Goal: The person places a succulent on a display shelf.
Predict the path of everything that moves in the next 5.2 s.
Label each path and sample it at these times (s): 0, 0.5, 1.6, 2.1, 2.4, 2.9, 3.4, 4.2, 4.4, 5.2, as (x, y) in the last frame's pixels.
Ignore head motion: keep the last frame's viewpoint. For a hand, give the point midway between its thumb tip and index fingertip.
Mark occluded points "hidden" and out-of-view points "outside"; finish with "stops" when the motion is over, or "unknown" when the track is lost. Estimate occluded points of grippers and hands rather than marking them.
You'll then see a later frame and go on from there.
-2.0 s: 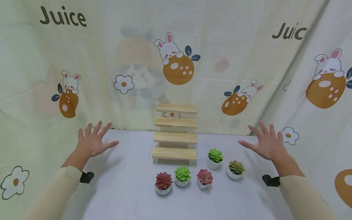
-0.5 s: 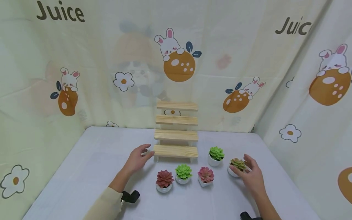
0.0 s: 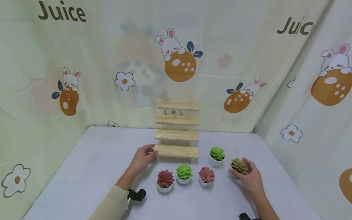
olive-green succulent in round white pot: (238, 167) (238, 168) (238, 167) (237, 167) (237, 165) (234, 160) (231, 151) (211, 140) (205, 137) (183, 123)
right hand: (241, 162) (240, 165) (239, 166) (238, 165) (238, 164) (235, 158) (233, 150) (213, 140) (208, 138) (188, 125)

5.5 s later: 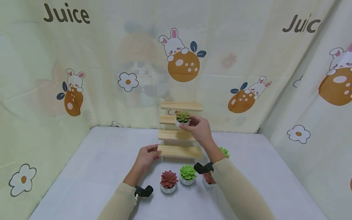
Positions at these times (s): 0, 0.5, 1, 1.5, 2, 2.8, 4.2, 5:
olive-green succulent in round white pot: (183, 119) (178, 109) (174, 104) (173, 100) stops
right hand: (187, 121) (183, 111) (179, 106) (177, 103) (178, 102) (182, 102) (216, 142) (231, 154)

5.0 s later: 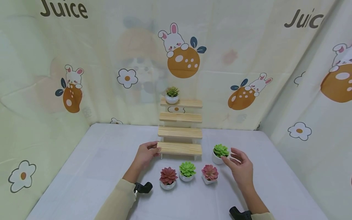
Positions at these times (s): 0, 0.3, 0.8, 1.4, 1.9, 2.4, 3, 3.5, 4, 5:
green succulent in tall white pot: (221, 154) (221, 154) (221, 155) (221, 154) (221, 154) (223, 151) (220, 145) (214, 137) (207, 125) (199, 101)
right hand: (231, 151) (229, 150) (227, 151) (225, 153) (226, 152) (227, 149) (223, 143) (216, 136) (211, 124) (203, 102)

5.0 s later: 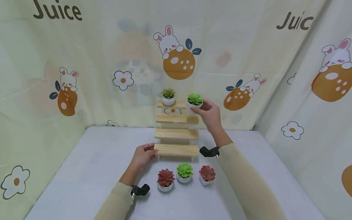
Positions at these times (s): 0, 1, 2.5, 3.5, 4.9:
green succulent in tall white pot: (195, 102) (191, 97) stops
right hand: (199, 103) (196, 95) (198, 98) (202, 116) (214, 162)

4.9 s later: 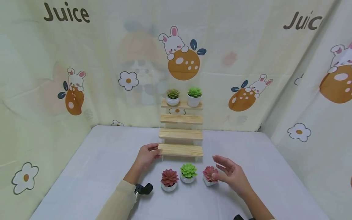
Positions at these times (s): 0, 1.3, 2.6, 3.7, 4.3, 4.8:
pink succulent in angular white pot: (210, 175) (211, 176) (209, 174) (201, 152) (194, 140) (187, 130)
right hand: (219, 163) (216, 174) (213, 172) (206, 152) (200, 140) (193, 129)

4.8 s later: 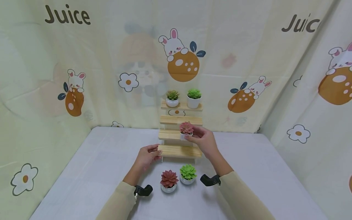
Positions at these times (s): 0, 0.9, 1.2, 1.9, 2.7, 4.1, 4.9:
pink succulent in angular white pot: (186, 131) (173, 116) (172, 115) stops
right hand: (192, 130) (179, 116) (178, 115) (178, 114) (189, 138) (192, 172) (193, 168)

